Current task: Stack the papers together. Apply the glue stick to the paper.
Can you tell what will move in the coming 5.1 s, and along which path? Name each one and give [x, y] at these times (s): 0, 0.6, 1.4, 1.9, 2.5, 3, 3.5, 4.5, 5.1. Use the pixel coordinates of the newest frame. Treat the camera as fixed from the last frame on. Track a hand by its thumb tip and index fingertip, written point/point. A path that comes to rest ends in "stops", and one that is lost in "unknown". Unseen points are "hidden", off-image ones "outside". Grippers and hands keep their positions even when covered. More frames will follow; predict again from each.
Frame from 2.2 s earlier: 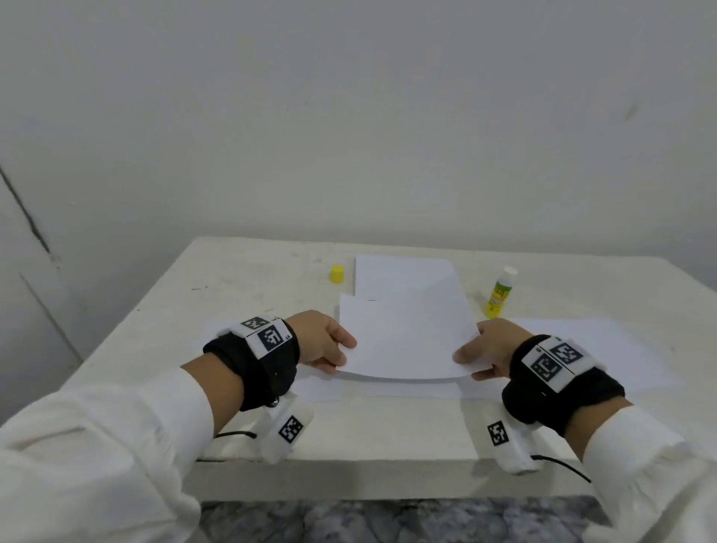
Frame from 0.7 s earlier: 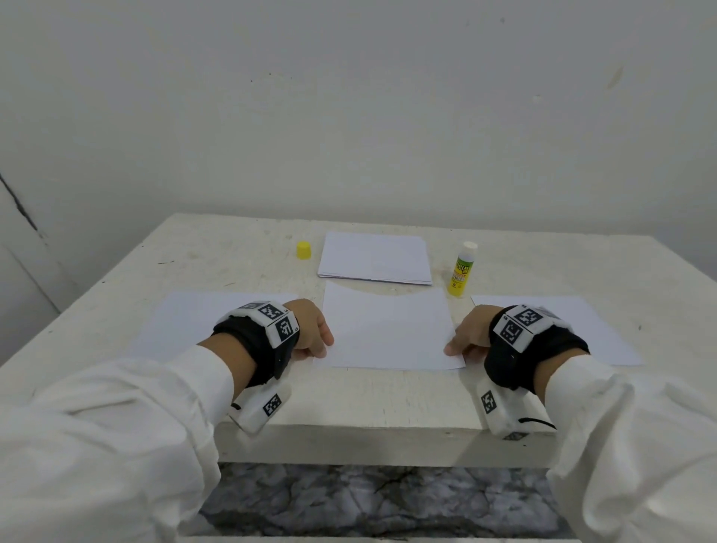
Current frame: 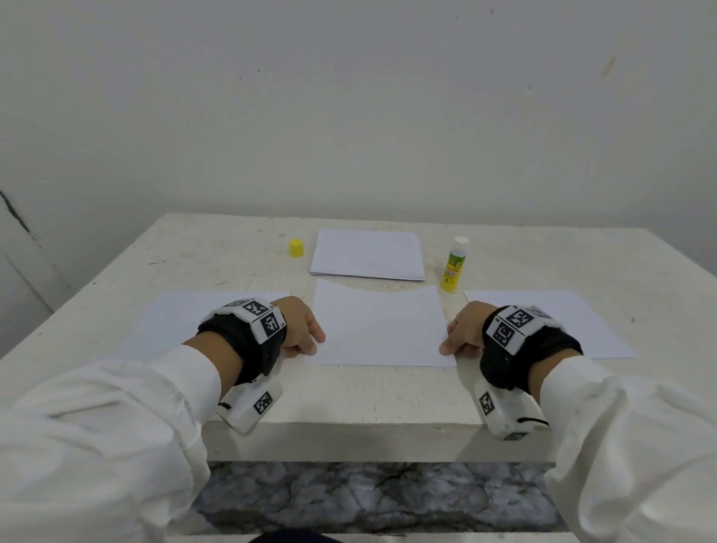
white paper sheet: [379, 326] [377, 327] [371, 323] [371, 323] [371, 323] [371, 323] [371, 323] [375, 264] [367, 250]
left hand: [312, 351]/[321, 343] [314, 347]/[324, 313] [314, 353]/[312, 292] [405, 365]/[397, 294] [306, 365]/[314, 290] [306, 356]/[317, 289] [319, 367]/[325, 290] [319, 272]/[330, 261] [340, 283]/[324, 256]
right hand: [440, 354]/[450, 345] [438, 355]/[449, 336] [422, 357]/[419, 290] [426, 375]/[429, 314] [430, 365]/[430, 318] [328, 372]/[336, 308] [435, 366]/[427, 300] [417, 288]/[420, 284] [387, 289]/[401, 274]

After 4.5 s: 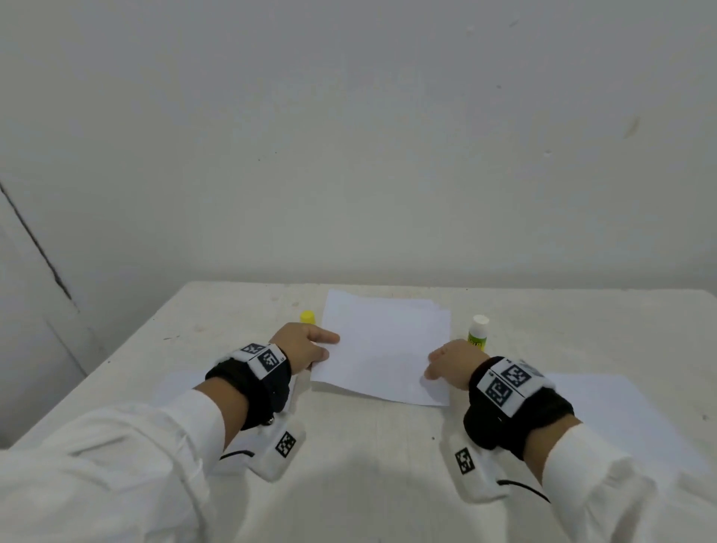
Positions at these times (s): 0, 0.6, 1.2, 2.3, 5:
white paper sheet: [384, 348] [379, 323] stops
white paper sheet: [605, 420] [605, 420] [605, 420] [555, 417] [448, 426]
left hand: [325, 355]/[338, 342] [351, 360]/[337, 327] [422, 389]/[398, 384] [554, 437]/[507, 388] [410, 437]/[416, 408]
right hand: [433, 374]/[438, 366] [401, 370]/[417, 351] [460, 402]/[461, 385] [580, 465]/[617, 454] unknown

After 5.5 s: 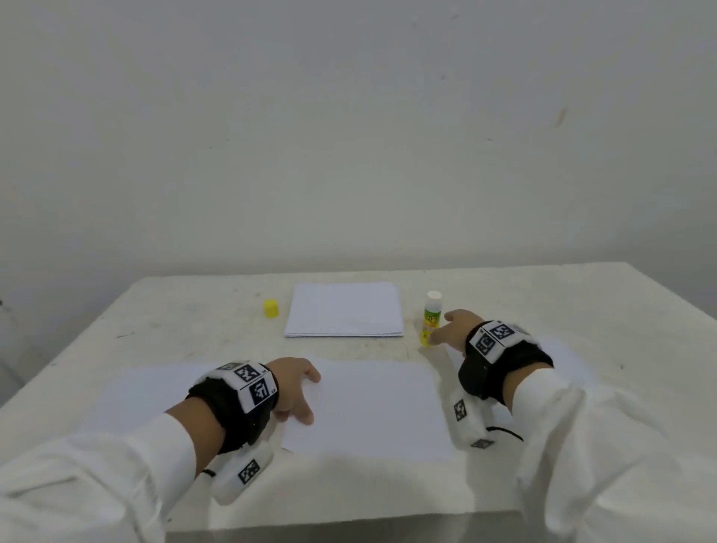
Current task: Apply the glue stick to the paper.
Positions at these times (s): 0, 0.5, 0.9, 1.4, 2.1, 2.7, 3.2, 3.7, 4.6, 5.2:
yellow glue stick: [431, 318] [420, 311] [348, 318] [300, 340] [386, 340] [336, 342] [283, 369] [288, 416] [417, 374] [409, 338]
left hand: [311, 422]/[316, 381] [313, 421]/[307, 366] [293, 449]/[304, 391] [288, 435]/[302, 390] [288, 439]/[299, 385] [279, 455]/[291, 364] [278, 459]/[287, 374] [277, 460]/[285, 358] [278, 460]/[290, 368] [370, 416]/[364, 354]
right hand: [429, 340]/[447, 323] [410, 308]/[421, 307] [350, 331]/[350, 312] [282, 332]/[307, 345] [375, 333]/[395, 340] [324, 338]/[341, 348] [271, 369]/[292, 374] [276, 420]/[302, 422] [406, 375]/[429, 383] [400, 337]/[419, 340]

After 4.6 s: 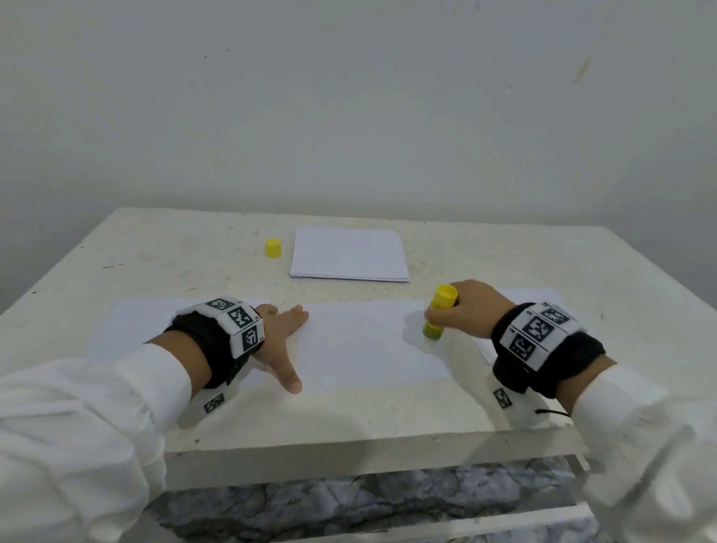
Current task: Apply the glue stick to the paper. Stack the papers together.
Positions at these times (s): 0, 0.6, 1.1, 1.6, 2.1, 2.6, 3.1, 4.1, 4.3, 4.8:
yellow glue stick: [439, 312] [421, 282] [423, 295] [443, 334] [466, 247] [432, 269] [441, 269] stops
left hand: [299, 388]/[302, 307] [385, 351]/[375, 296] [404, 350]/[391, 304] [406, 347]/[393, 301] [406, 355]/[392, 307] [405, 355]/[393, 311] [383, 335]/[385, 318] [313, 331]/[322, 321] [215, 337]/[225, 304] [130, 369]/[142, 304]
right hand: [426, 314]/[449, 321] [413, 281]/[434, 283] [416, 296]/[441, 293] [437, 339]/[465, 338] [470, 250]/[468, 258] [435, 281]/[441, 273] [441, 298]/[451, 292] [368, 312]/[379, 298] [282, 317]/[305, 306] [220, 352]/[268, 313]

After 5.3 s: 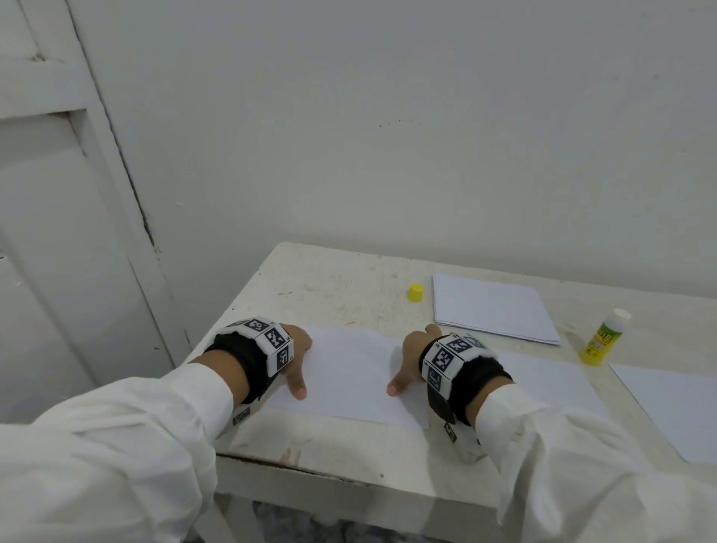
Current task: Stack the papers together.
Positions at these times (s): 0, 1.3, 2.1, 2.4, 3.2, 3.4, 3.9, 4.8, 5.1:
left hand: [305, 392]/[304, 339] [303, 393]/[332, 320] [302, 393]/[332, 324] [304, 392]/[321, 325] [298, 331]/[279, 334] [308, 338]/[291, 341] [303, 352]/[292, 329] [304, 381]/[291, 376] [303, 370]/[302, 375]
right hand: [387, 388]/[413, 360] [401, 322]/[423, 327] [406, 319]/[404, 317] [382, 370]/[402, 356] [388, 386]/[396, 382] [392, 378]/[400, 374] [393, 378]/[399, 377] [383, 388]/[402, 387] [400, 399]/[414, 391]

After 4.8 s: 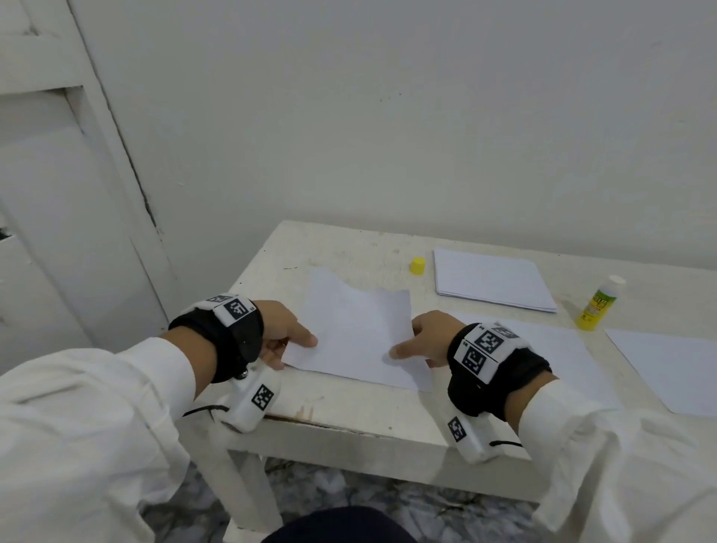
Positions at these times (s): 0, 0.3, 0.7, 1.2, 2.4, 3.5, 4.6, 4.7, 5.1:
white paper sheet: [355, 333] [361, 330] [371, 317] [509, 326] [525, 354] stops
left hand: [313, 347]/[300, 344] [311, 337]/[310, 342] [319, 334]/[318, 336] [439, 347]/[446, 332] [466, 372]/[471, 364] stops
right hand: [388, 352]/[406, 352] [405, 362]/[418, 356] [420, 341]/[435, 344] [558, 367]/[573, 370] [572, 387]/[591, 385] [573, 386]/[594, 380] [602, 398]/[623, 391] [601, 398]/[622, 391] [599, 398]/[616, 390]

